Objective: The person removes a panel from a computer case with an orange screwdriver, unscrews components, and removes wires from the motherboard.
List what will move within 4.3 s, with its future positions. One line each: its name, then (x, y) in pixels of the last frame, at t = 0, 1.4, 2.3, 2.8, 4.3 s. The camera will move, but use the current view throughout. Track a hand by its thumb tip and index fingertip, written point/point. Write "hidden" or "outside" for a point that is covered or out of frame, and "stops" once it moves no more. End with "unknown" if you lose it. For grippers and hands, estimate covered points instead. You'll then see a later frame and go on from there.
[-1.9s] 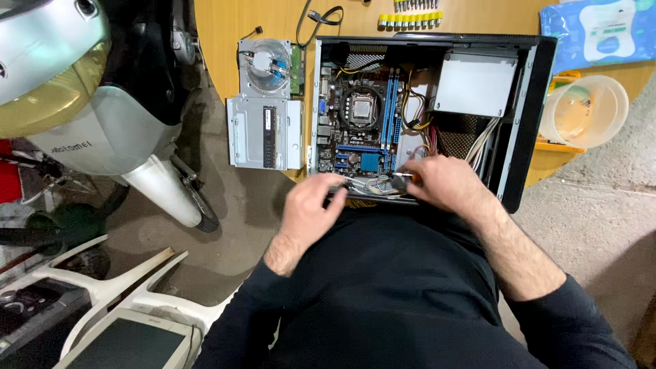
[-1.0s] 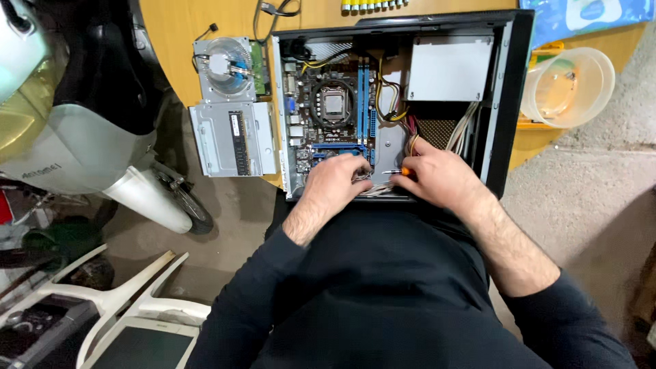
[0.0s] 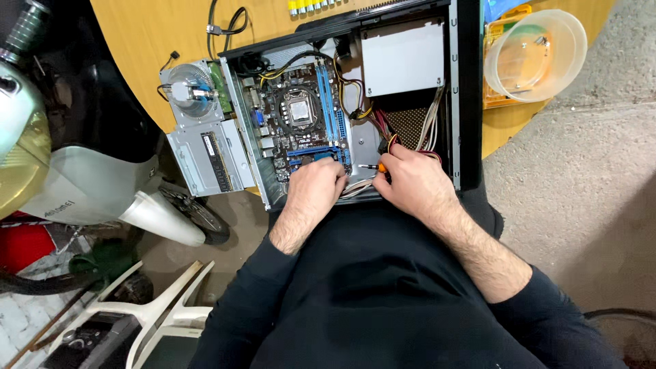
left hand: (342, 178)/(341, 180) (338, 177)/(337, 177) (337, 173)/(344, 159) stops
right hand: (382, 174)/(388, 169) (382, 174)/(387, 167) (381, 173)/(385, 167) (380, 174)/(384, 167) (360, 173)/(364, 172)

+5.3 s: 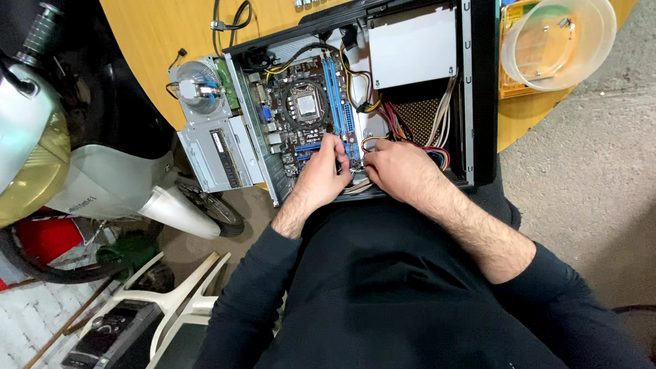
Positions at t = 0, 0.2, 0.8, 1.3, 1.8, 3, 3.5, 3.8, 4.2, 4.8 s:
left hand: (345, 173)/(342, 153) (347, 172)/(345, 154) (349, 171)/(347, 156) (338, 169)/(340, 158) (344, 175)/(338, 170) (340, 169)/(343, 152) (349, 180)/(351, 166) (348, 176)/(353, 158) (346, 172)/(343, 159) (348, 174)/(346, 170)

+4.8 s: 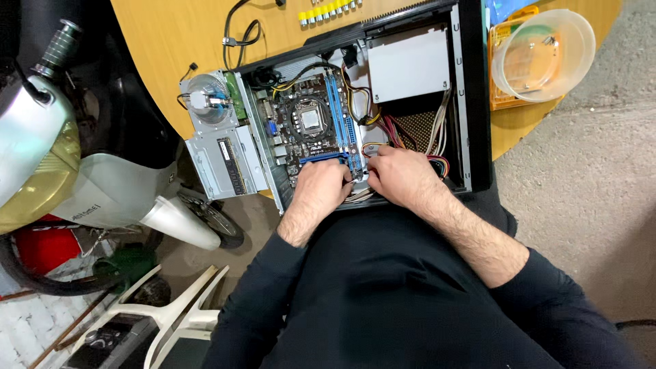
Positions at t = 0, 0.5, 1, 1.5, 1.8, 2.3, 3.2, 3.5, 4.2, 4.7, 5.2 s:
orange screwdriver: hidden hidden hidden (379, 175) (360, 171) (340, 182) (346, 191) (337, 185) (323, 176) (324, 179) (317, 174)
white and gray cable bundle: (359, 195) (360, 195) (362, 196) (351, 197) (347, 199) (324, 201) (334, 208) (327, 202) (313, 197) stops
left hand: (349, 185)/(347, 181) (351, 183)/(350, 184) (354, 189)/(344, 187) (326, 196)/(323, 178) (327, 195)/(329, 173) (310, 193)/(308, 172) (339, 220)/(316, 205) (328, 210)/(309, 202) (322, 205)/(301, 199) stops
right hand: (369, 173)/(375, 170) (369, 171)/(374, 171) (369, 172)/(374, 171) (372, 182)/(377, 172) (352, 180)/(366, 182) (337, 201)/(351, 193) (338, 197)/(343, 192) (340, 191)/(342, 182) (329, 177)/(329, 172) (331, 181)/(329, 176) (318, 180)/(309, 169)

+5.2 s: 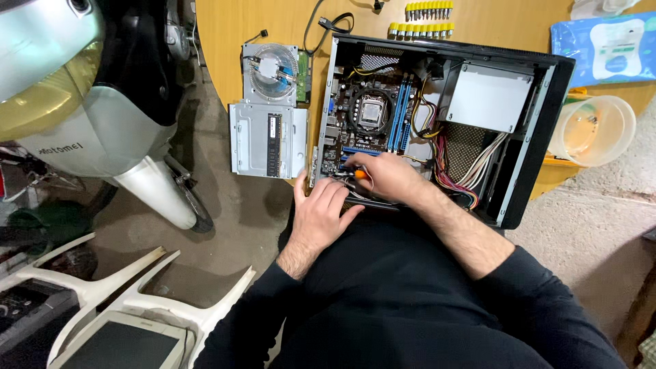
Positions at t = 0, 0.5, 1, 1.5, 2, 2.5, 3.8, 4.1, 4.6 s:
orange screwdriver: (360, 174) (345, 176) (353, 172) (338, 172) (330, 176) (333, 178) (412, 183) (443, 174) (409, 188)
white and gray cable bundle: (366, 197) (356, 195) (363, 197) (348, 193) (348, 193) (348, 193) (348, 193) (384, 194) (387, 196)
open black computer case: (438, 129) (436, 129) (437, 130) (436, 130) (432, 127) (432, 129) (464, 139) stops
left hand: (365, 207)/(346, 192) (359, 205)/(347, 191) (358, 205)/(349, 191) (341, 202)/(325, 193) (341, 199)/(328, 190) (341, 200)/(327, 191) (397, 205)/(368, 144) (366, 186)/(370, 185) (368, 189)/(369, 193)
right hand: (360, 180)/(353, 167) (352, 178)/(354, 175) (359, 183)/(358, 173) (339, 182)/(341, 171) (335, 177)/(335, 173) (336, 180)/(338, 174) (394, 190)/(384, 184) (431, 185)/(428, 173) (412, 200)/(406, 190)

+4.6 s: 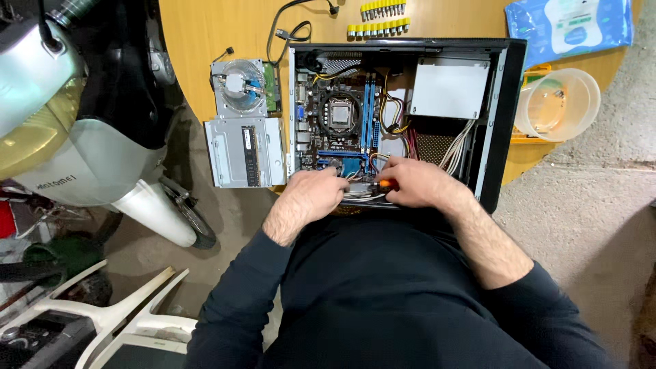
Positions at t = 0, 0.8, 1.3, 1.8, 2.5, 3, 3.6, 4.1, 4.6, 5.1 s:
orange screwdriver: (384, 183) (393, 184) (394, 182) (391, 172) (399, 205) (362, 169) (340, 189) stops
yellow and black power cable: (345, 69) (345, 69) (345, 69) (345, 69) (345, 69) (345, 69) (323, 102) stops
white and gray cable bundle: (361, 194) (364, 193) (364, 192) (361, 192) (367, 210) stops
left hand: (342, 189)/(346, 192) (357, 201)/(338, 198) (343, 192)/(333, 198) (346, 182)/(340, 180) (306, 186)/(315, 173) (352, 183)/(356, 154) (363, 196)/(330, 190) stops
right hand: (387, 195)/(382, 185) (398, 192)/(400, 185) (401, 189)/(398, 183) (389, 180)/(391, 170) (395, 210)/(392, 202) (353, 178)/(357, 164) (320, 123)/(322, 114) (313, 118)/(312, 112) (315, 108)/(321, 113) (323, 115)/(321, 114)

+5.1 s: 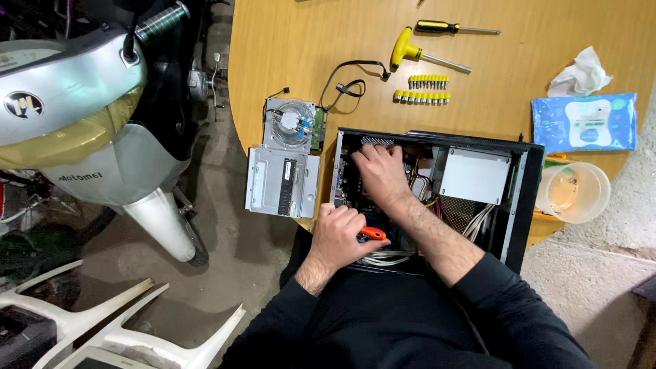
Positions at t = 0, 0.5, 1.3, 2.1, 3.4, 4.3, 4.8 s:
orange screwdriver: (371, 233) (371, 231) (374, 232) (374, 230) (376, 237) (445, 263) (400, 262)
yellow and black power cable: (359, 152) (356, 153) (355, 151) (362, 157) (464, 241) (463, 264) (465, 246)
multicolored power cable bundle: (437, 207) (437, 207) (437, 207) (437, 207) (437, 207) (453, 233) (445, 241)
left hand: (391, 244)/(359, 231) (391, 242)/(359, 230) (391, 243)/(361, 231) (392, 242)/(362, 230) (397, 245)/(367, 237) (449, 273)/(436, 271) (404, 270)/(399, 266)
right hand: (360, 162)/(359, 161) (353, 158)/(358, 159) (349, 157)/(353, 157) (368, 170)/(365, 156) (501, 232)/(476, 233) (442, 212)/(445, 206) (414, 202)/(423, 190)

